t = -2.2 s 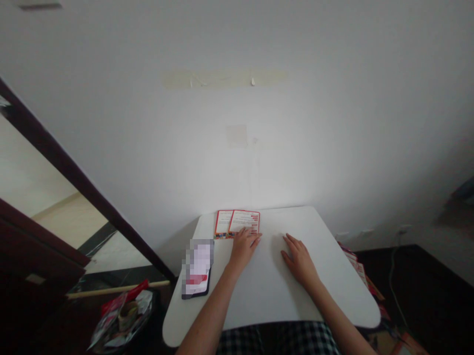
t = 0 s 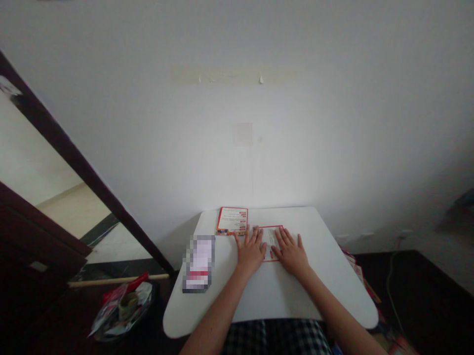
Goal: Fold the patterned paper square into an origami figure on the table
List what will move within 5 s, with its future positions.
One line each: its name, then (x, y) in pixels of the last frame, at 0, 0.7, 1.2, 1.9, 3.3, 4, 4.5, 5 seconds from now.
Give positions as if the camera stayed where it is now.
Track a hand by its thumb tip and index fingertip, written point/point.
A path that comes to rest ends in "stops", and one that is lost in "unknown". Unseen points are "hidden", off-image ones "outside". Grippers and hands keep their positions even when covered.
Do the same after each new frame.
left hand: (266, 244)/(264, 229) (268, 241)/(269, 229) (266, 244)/(263, 229) (264, 271)/(265, 250) (256, 246)/(259, 244) (261, 250)/(263, 244) stops
right hand: (273, 247)/(275, 231) (278, 245)/(271, 231) (279, 245)/(280, 230) (281, 264)/(276, 245) (285, 246)/(285, 237) (284, 248)/(283, 242) stops

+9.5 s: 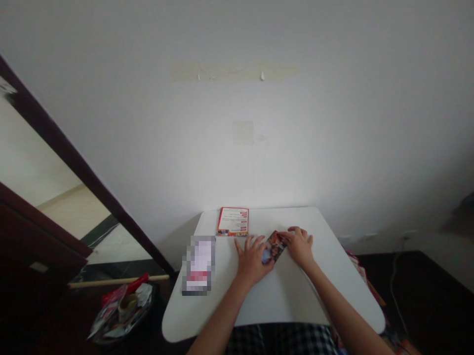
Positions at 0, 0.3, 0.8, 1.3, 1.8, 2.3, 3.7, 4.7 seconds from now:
left hand: (274, 262)/(271, 246) (278, 263)/(276, 247) (276, 256)/(276, 242) (276, 257)/(276, 240) (276, 256)/(276, 240) (276, 257)/(276, 240) (273, 248)/(272, 238) (265, 247)/(266, 241)

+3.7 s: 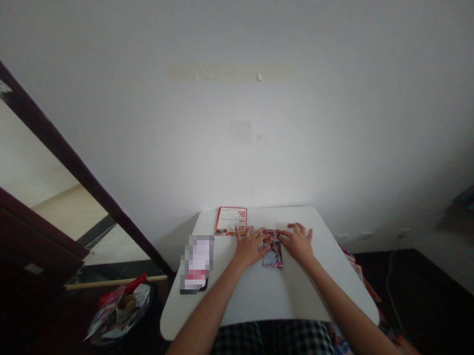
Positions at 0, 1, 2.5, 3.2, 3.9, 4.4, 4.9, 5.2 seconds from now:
left hand: (271, 247)/(270, 237) (262, 246)/(264, 240) (271, 250)/(268, 245) (265, 253)/(263, 243) (255, 257)/(255, 243) (257, 261)/(256, 247) (260, 258)/(258, 252) (260, 258)/(259, 252)
right hand: (281, 237)/(279, 232) (280, 244)/(277, 238) (279, 251)/(277, 242) (279, 250)/(278, 241) (280, 250)/(278, 241) (281, 247)/(279, 240) (279, 237)/(274, 233) (277, 240)/(271, 237)

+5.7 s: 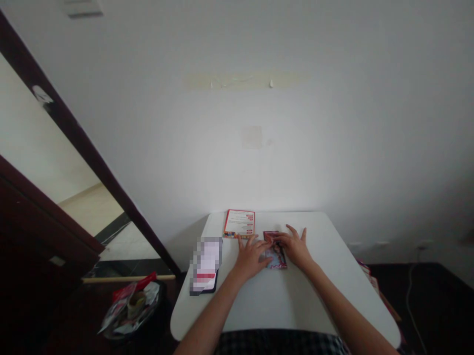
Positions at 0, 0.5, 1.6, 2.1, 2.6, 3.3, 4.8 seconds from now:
right hand: (284, 243)/(274, 240) (281, 245)/(275, 241) (288, 266)/(283, 258) (288, 266)/(283, 258) (289, 265)/(283, 261) (285, 242)/(282, 239) (282, 237)/(280, 229)

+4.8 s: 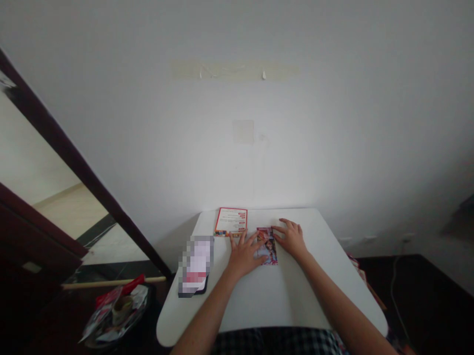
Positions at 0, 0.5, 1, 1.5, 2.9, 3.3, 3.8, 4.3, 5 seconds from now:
right hand: (275, 234)/(272, 227) (277, 251)/(272, 239) (280, 265)/(275, 249) (282, 261)/(280, 261) (275, 242)/(273, 241) (273, 232)/(272, 232) (273, 226)/(271, 226) (273, 225)/(272, 225) (274, 232)/(272, 231)

